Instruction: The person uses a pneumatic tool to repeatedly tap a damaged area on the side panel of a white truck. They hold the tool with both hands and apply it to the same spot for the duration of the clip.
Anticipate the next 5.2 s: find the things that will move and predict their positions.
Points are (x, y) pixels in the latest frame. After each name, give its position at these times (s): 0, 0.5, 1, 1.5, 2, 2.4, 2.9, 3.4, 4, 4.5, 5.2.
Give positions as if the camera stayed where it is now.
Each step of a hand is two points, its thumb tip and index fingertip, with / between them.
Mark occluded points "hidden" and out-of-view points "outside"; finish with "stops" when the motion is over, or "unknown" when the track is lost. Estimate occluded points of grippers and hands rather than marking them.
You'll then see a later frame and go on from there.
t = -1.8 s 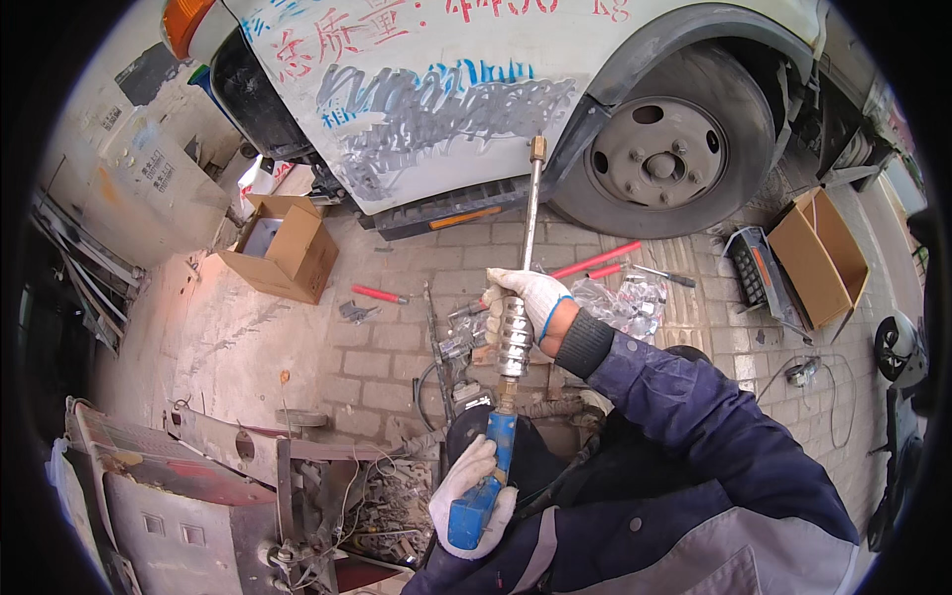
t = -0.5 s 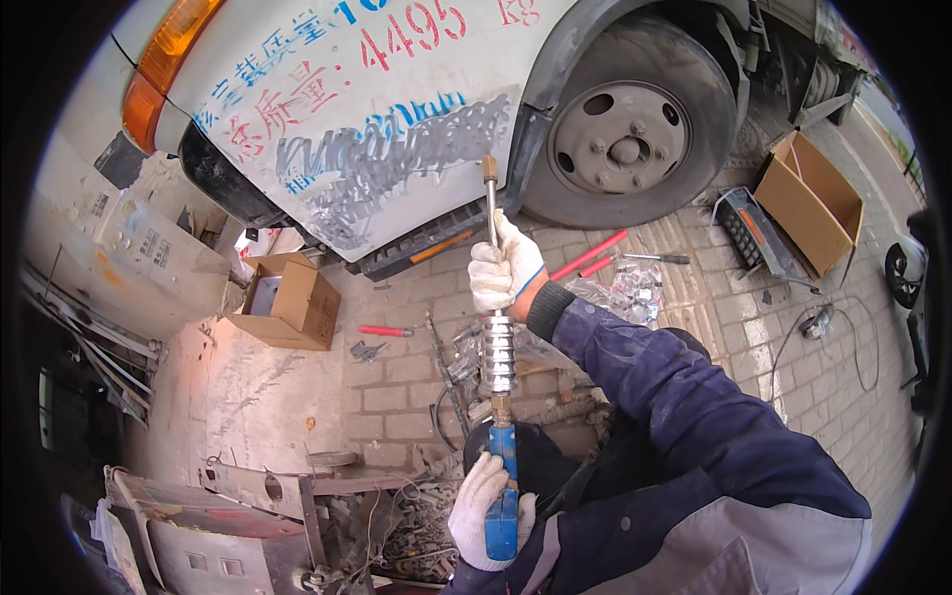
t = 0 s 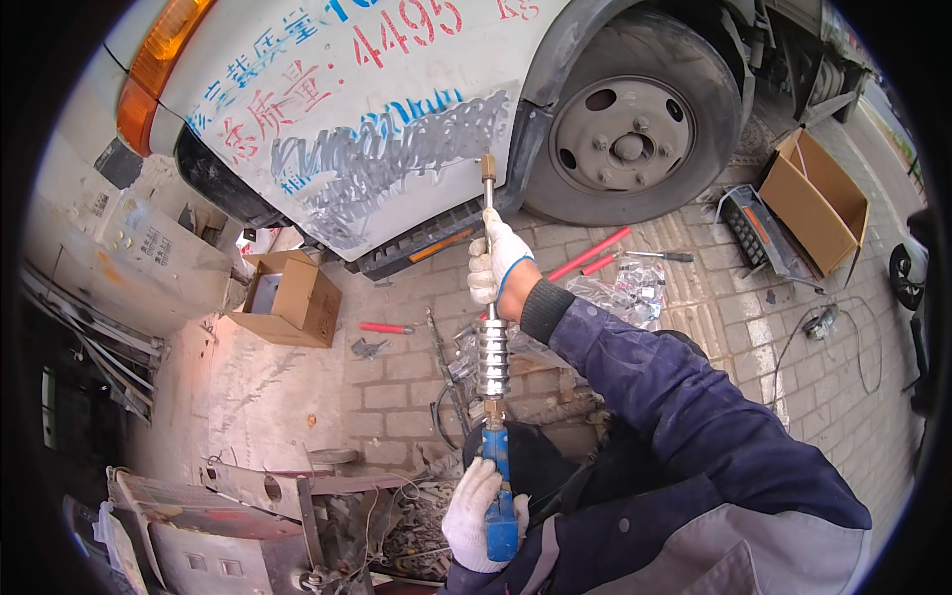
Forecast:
blue-handled slide hammer dent puller: (494, 357) (497, 358) (494, 357) (494, 339) (495, 336) (495, 333) (495, 333) (497, 332) (499, 329) (495, 326) (486, 326)
left hand: (524, 497)/(498, 477) (529, 498)/(504, 475) (528, 501)/(504, 479) (524, 492)/(496, 472) (526, 488)/(496, 467) (528, 488)/(497, 466) (531, 487)/(506, 474) (534, 487)/(507, 473) (535, 485)/(507, 469) (541, 486)/(500, 466) (527, 479)/(501, 461)
right hand: (491, 213)/(475, 251) (488, 223)/(469, 260) (501, 212)/(502, 261) (499, 181)/(491, 230) (500, 176)/(491, 226) (500, 176)/(490, 225) (500, 175)/(488, 223) (501, 174)/(493, 225) (504, 169)/(495, 221) (480, 168)/(459, 225) (472, 166)/(443, 222)

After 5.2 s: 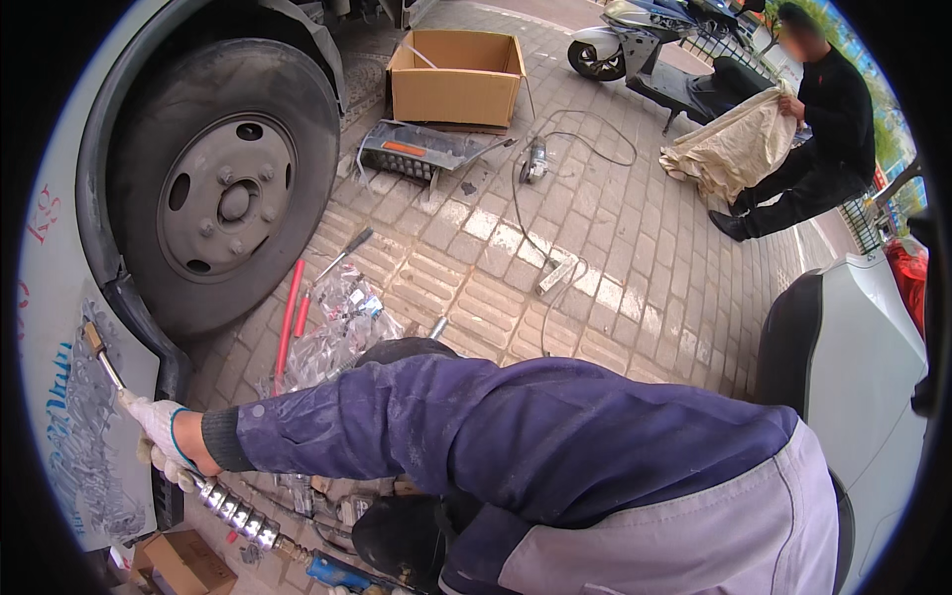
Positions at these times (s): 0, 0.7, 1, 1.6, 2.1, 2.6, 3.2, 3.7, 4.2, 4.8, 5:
blue-handled slide hammer dent puller: (238, 515) (245, 510) (255, 502) (246, 509) (275, 487) (278, 478) (292, 511) (309, 552) (310, 578) (307, 561) (307, 571)
ground clamp rod with black cable: (266, 517) (266, 517) (266, 517) (266, 517) (266, 517) (288, 507) (274, 564) (220, 528) (235, 572) (222, 544) (225, 555)
left hand: (394, 584)/(362, 593) (414, 568)/(378, 585) (412, 568)/(381, 584) (410, 572)/(370, 586) (443, 574)/(372, 571) (352, 511)/(349, 523) (367, 576)/(380, 574) (413, 585)/(401, 579) outside/(393, 592) (484, 575)/(436, 575) (459, 578)/(409, 594)

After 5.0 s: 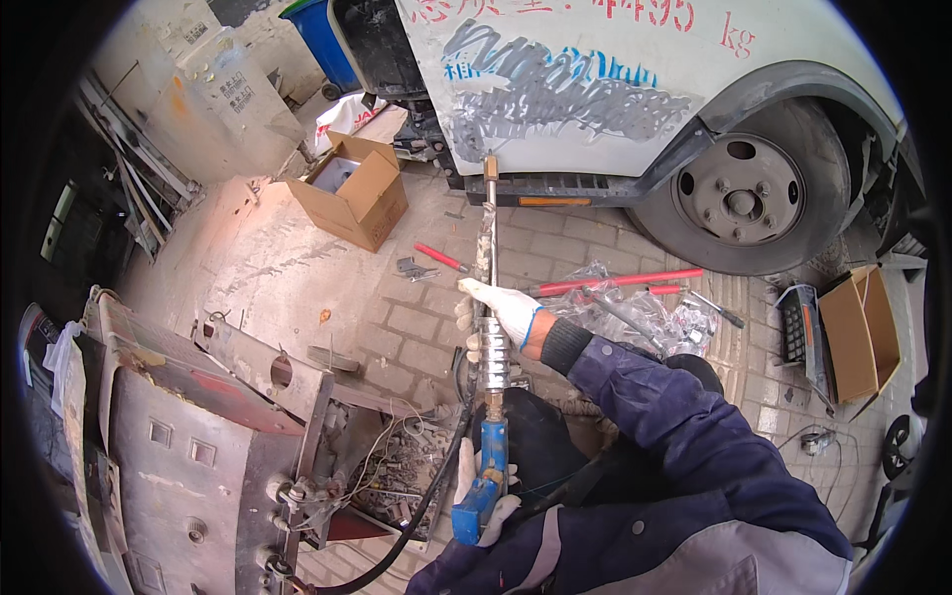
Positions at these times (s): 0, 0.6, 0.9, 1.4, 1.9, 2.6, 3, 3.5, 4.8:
blue-handled slide hammer dent puller: (495, 353) (491, 354) (495, 347) (478, 332) stops
ground clamp rod with black cable: (482, 260) (464, 267) (470, 252) (450, 225) (450, 224) (475, 220) (472, 206) (469, 201) (458, 188)
left hand: (515, 499)/(469, 450) (508, 485)/(490, 457) (508, 478)/(485, 443) (506, 471)/(478, 434) (504, 476)/(466, 434) (517, 488)/(464, 442) (529, 491)/(478, 463) (526, 488)/(484, 472) (515, 499)/(471, 471)
right hand: (465, 282)/(461, 309) (464, 292)/(456, 302) (466, 278)/(456, 287) (440, 252)/(437, 280) (443, 254)/(432, 274) (468, 254)/(475, 256) (458, 186)/(461, 211) (465, 152)/(455, 184) (505, 183)/(470, 215)

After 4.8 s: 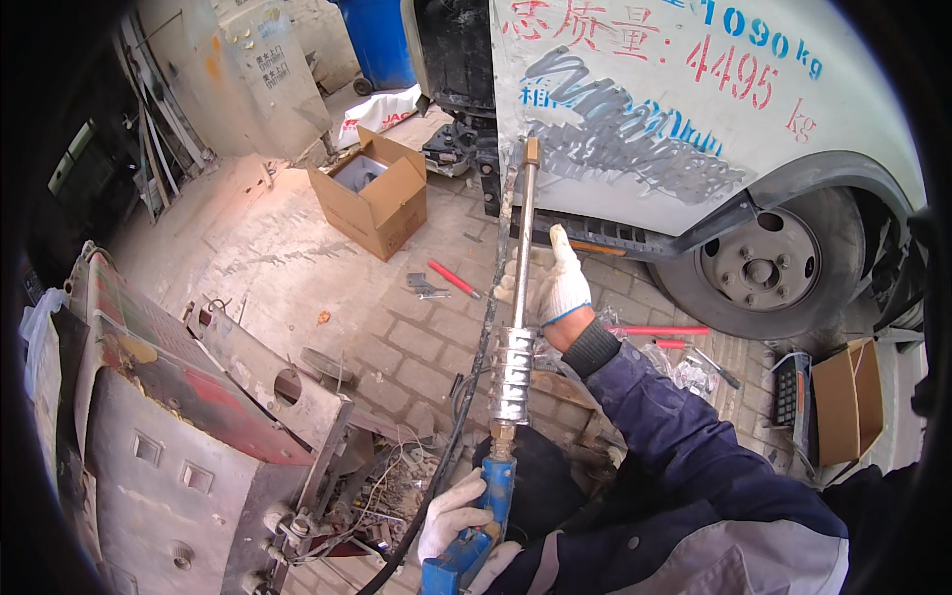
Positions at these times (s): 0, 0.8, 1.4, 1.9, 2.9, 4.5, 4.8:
blue-handled slide hammer dent puller: (513, 375) (516, 374) (495, 373) (492, 372) (573, 386) (649, 365) (647, 366)
left hand: (528, 546)/(489, 516) (517, 535)/(492, 506) (501, 527)/(474, 502) (500, 521)/(486, 501) (529, 533)/(512, 499) (576, 516)/(575, 477) (578, 518)/(571, 485)
right hand: (552, 222)/(509, 248) (496, 288)/(492, 312) (504, 226)/(485, 269) (507, 213)/(484, 252) (633, 229)/(618, 274) (706, 234)/(690, 265) (704, 232)/(683, 264)

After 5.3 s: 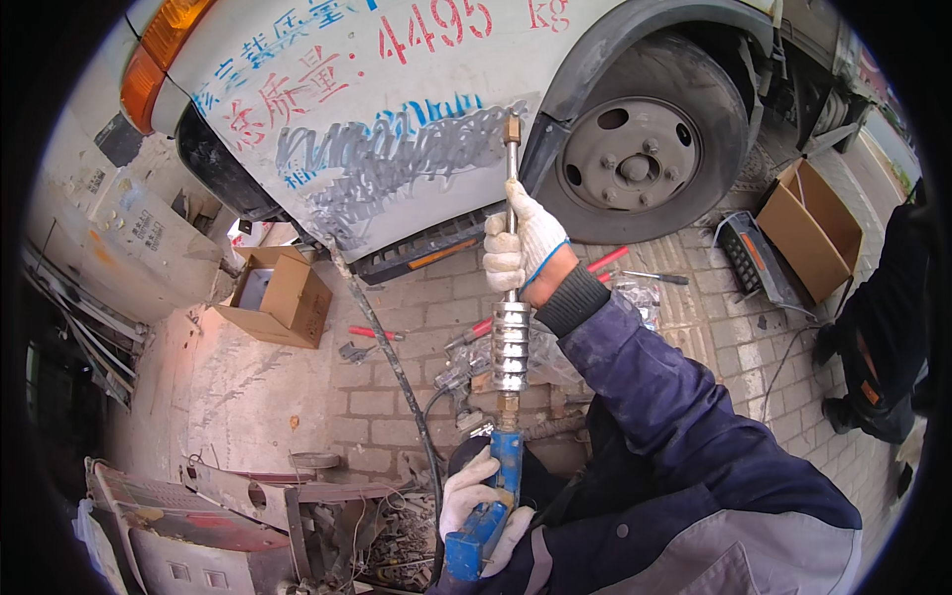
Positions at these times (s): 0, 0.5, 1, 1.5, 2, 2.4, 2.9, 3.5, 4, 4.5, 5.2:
blue-handled slide hammer dent puller: (510, 347) (519, 345) (523, 348) (516, 346) (513, 345) (508, 347) (516, 349) (504, 365) (502, 367) (506, 364) (513, 357)
left hand: (536, 510)/(501, 491) (542, 513)/(512, 483) (553, 513)/(524, 487) (541, 509)/(517, 488) (536, 505)/(515, 485) (529, 506)/(509, 485) (535, 508)/(519, 486) (524, 515)/(498, 491) (522, 514)/(495, 488) (522, 513)/(498, 487) (526, 509)/(503, 481)
right hand: (515, 179)/(500, 227) (490, 212)/(493, 238) (494, 247)/(496, 268) (509, 231)/(495, 264) (501, 187)/(486, 227) (505, 103)/(490, 132) (537, 110)/(525, 133) (500, 164)/(487, 171) (496, 171)/(485, 179) (503, 165)/(490, 174) (509, 159)/(495, 168)

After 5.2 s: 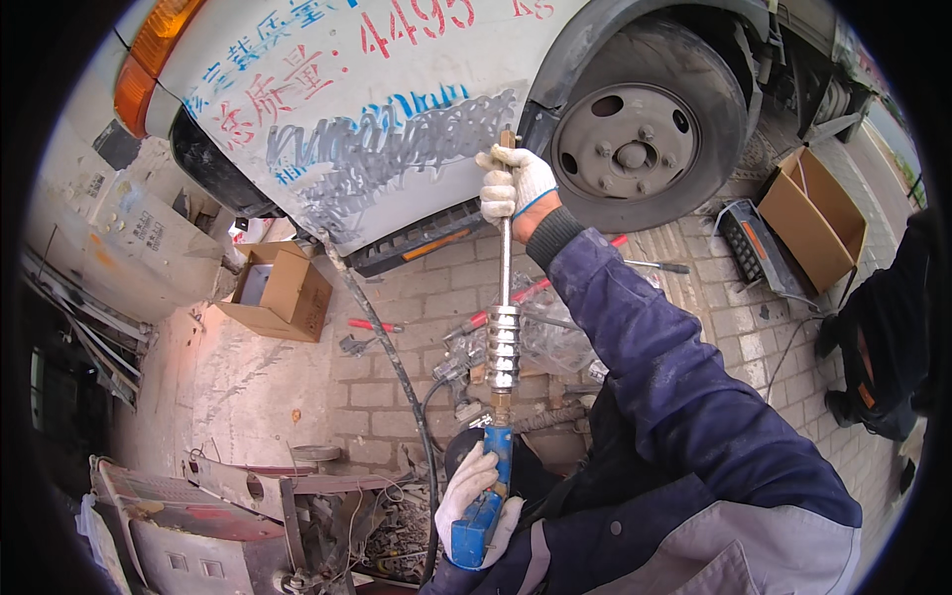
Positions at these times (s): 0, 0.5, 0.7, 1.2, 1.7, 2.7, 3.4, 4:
blue-handled slide hammer dent puller: (503, 347) (506, 346) (507, 346) (511, 346) (513, 347) (473, 370) (486, 383) (599, 349)
left hand: (518, 500)/(494, 472) (524, 504)/(492, 485) (527, 505)/(496, 489) (531, 507)/(499, 490) (530, 507)/(500, 490) (504, 520)/(473, 486) (522, 522)/(487, 486) (361, 274)/(300, 261)
right hand: (499, 148)/(485, 157) (495, 149)/(481, 157) (494, 149)/(485, 158) (492, 149)/(483, 160) (492, 150)/(482, 162) (438, 176)/(432, 194) (467, 301)/(467, 324) (605, 274)/(606, 300)

